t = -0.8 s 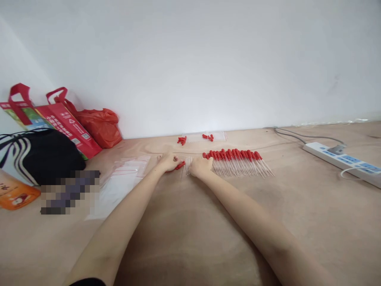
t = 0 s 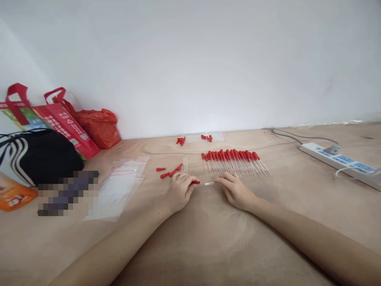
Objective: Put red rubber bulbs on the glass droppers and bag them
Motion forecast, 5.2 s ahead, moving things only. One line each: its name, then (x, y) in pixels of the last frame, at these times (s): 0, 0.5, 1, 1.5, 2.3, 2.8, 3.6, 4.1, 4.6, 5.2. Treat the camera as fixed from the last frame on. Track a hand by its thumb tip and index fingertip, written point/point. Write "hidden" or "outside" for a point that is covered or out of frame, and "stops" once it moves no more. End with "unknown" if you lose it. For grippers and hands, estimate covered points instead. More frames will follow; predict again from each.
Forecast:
red rubber bulb: (195, 183) (199, 185) (200, 187) (201, 189) (200, 191) (215, 163) hidden hidden hidden hidden
red rubber bulb: (173, 172) (173, 172) (173, 172) (173, 172) (173, 172) (173, 172) (170, 169) (172, 168) (193, 185) (200, 186)
glass dropper tube: hidden hidden hidden hidden hidden (187, 166) (185, 166) (182, 181) (211, 188) (210, 186)
left hand: (197, 183)/(199, 184) (202, 187)/(203, 186) (202, 188)/(203, 189) (202, 190)/(203, 192) (204, 191)/(203, 194) (180, 175)/(178, 168) (169, 171)/(168, 171) (170, 171)/(174, 169) (194, 185)/(195, 186) (199, 186)/(203, 187)
right hand: (224, 185)/(213, 183) (219, 185)/(213, 185) (218, 187)/(212, 188) (220, 187)/(211, 188) (212, 189)/(213, 194) (215, 165)/(214, 166) (185, 165)/(189, 167) (188, 184)/(191, 186) (218, 189)/(223, 189) (218, 188)/(212, 187)

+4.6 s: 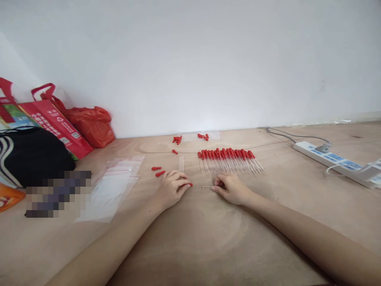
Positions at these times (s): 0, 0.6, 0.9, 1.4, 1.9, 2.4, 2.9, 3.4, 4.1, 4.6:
red rubber bulb: (189, 184) (196, 185) (197, 186) (198, 192) (196, 194) (197, 194) (220, 163) (221, 154) hidden hidden
red rubber bulb: (175, 152) (175, 152) (175, 152) (175, 152) (175, 152) (175, 152) (175, 152) (175, 152) (191, 142) (175, 189)
left hand: (190, 185)/(191, 185) (195, 186)/(199, 187) (196, 186)/(199, 189) (200, 192)/(201, 195) (201, 195)/(200, 197) (202, 195)/(200, 196) (189, 181)/(188, 170) (188, 178)/(186, 173) (193, 146)/(192, 145) (173, 189)/(174, 189)
right hand: (214, 188)/(219, 188) (214, 187)/(208, 186) (213, 188)/(209, 189) (212, 190)/(207, 191) (212, 191)/(209, 194) (208, 192)/(207, 195) (220, 167)/(217, 167) (217, 159)/(220, 157) (199, 169)/(200, 171) (186, 164)/(189, 164)

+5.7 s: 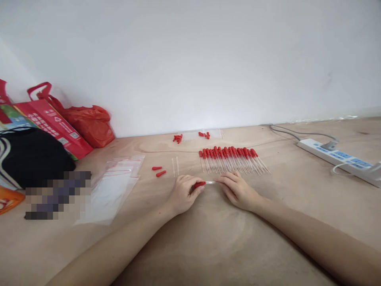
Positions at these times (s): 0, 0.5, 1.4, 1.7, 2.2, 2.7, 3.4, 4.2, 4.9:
red rubber bulb: (200, 184) (199, 189) (198, 195) (199, 191) (211, 160) (201, 153) hidden hidden hidden
red rubber bulb: (157, 168) (157, 168) (157, 168) (157, 168) (157, 168) (157, 168) (156, 165) (170, 159) (197, 174)
glass dropper tube: (211, 183) (208, 188) (208, 194) (207, 191) hidden hidden hidden hidden hidden
glass dropper tube: (177, 165) (177, 165) (177, 165) (177, 165) (177, 165) (177, 165) (176, 161) (210, 176) (213, 180)
left hand: (202, 187)/(204, 186) (203, 191)/(204, 192) (205, 196)/(204, 198) (204, 192)/(203, 192) (173, 169)/(172, 165) (159, 166)/(160, 164) (158, 166)/(160, 167) (173, 162)/(175, 162) (197, 173)/(198, 176)
right hand: (224, 185)/(214, 183) (220, 188)/(211, 188) (213, 193)/(212, 197) (210, 191)/(210, 195) (211, 165)/(209, 162) (204, 160)/(204, 158) (181, 165)/(181, 168) (216, 178)/(219, 182) (218, 178)/(217, 179)

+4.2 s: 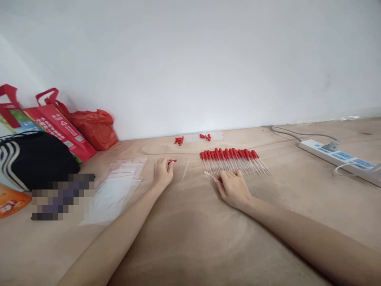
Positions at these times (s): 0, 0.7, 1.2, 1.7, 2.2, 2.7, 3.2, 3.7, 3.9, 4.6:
red rubber bulb: (172, 161) (199, 176) (195, 182) (198, 185) (198, 192) (196, 194) (198, 191) (200, 158) (200, 156) (158, 198)
glass dropper tube: (211, 176) (212, 177) (210, 181) (207, 184) (206, 189) (207, 191) (205, 190) hidden hidden hidden
left hand: (174, 164)/(177, 164) (199, 174)/(199, 178) (192, 182)/(198, 181) (197, 185)/(201, 185) (201, 190)/(203, 192) (202, 193)/(201, 195) (201, 190)/(202, 191) (171, 173)/(169, 168) (169, 172)/(169, 169) (166, 169)/(169, 166)
right hand: (218, 180)/(221, 183) (219, 180)/(218, 181) (218, 182)/(212, 183) (215, 187)/(210, 186) (216, 186)/(211, 189) (212, 190)/(212, 193) (208, 191)/(211, 195) (203, 166)/(201, 162) (201, 165)/(202, 161) (197, 168)/(196, 170)

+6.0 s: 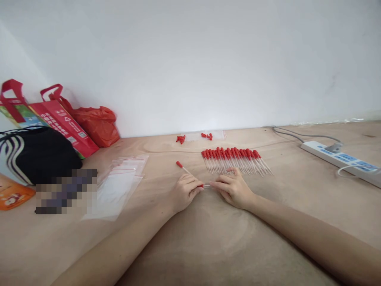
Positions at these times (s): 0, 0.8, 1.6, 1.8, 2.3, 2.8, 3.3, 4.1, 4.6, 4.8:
red rubber bulb: (179, 164) (179, 164) (179, 164) (179, 164) (181, 166) (182, 167) (197, 156) stops
red rubber bulb: (201, 186) (200, 189) (199, 190) (199, 190) (205, 168) (202, 156) stops
glass dropper tube: (188, 172) (188, 172) (188, 172) (188, 172) (182, 186) (190, 173) (203, 165) stops
glass dropper tube: (208, 186) (208, 189) (206, 189) (207, 189) (216, 172) hidden hidden (206, 165) stops
left hand: (204, 188)/(205, 187) (206, 190)/(205, 192) (206, 191)/(203, 193) (206, 193)/(204, 192) (171, 186)/(173, 191) (185, 168)/(185, 168) (199, 167)/(199, 161) (193, 164)/(193, 156) (135, 177)/(121, 178) (127, 180)/(123, 183)
right hand: (217, 186)/(208, 185) (214, 188)/(211, 189) (207, 188)/(209, 194) (208, 189)/(207, 193) (221, 177)/(217, 178) (201, 164)/(201, 168) (211, 170)/(208, 170) (213, 178)/(211, 179) (227, 186)/(222, 187) (227, 186)/(222, 187)

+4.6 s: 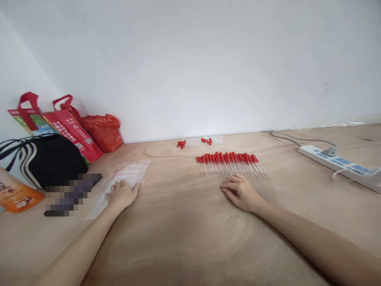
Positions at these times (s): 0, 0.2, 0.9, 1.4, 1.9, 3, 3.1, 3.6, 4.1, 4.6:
clear zip bag: (116, 197) (117, 196) (201, 195) (200, 197) (203, 197) (206, 196) stops
glass dropper with red bulb: hidden hidden hidden hidden (228, 164) (226, 161) (233, 158) (234, 179) (233, 180) (210, 194)
left hand: (138, 181)/(125, 181) (131, 183)/(127, 187) (218, 212)/(215, 191) (202, 208)/(208, 192) (198, 208)/(200, 186) (194, 208)/(201, 193) (193, 209)/(201, 192) (196, 209)/(201, 191) (196, 208)/(200, 188) (196, 209)/(200, 188)
right hand: (226, 189)/(221, 190) (226, 189)/(221, 190) (227, 190)/(220, 189) (225, 203)/(217, 199) (226, 225)/(210, 206) (226, 145)/(228, 147) (236, 144)/(238, 146) (243, 168)/(244, 172) (243, 169)/(244, 173) (220, 194)/(220, 191)

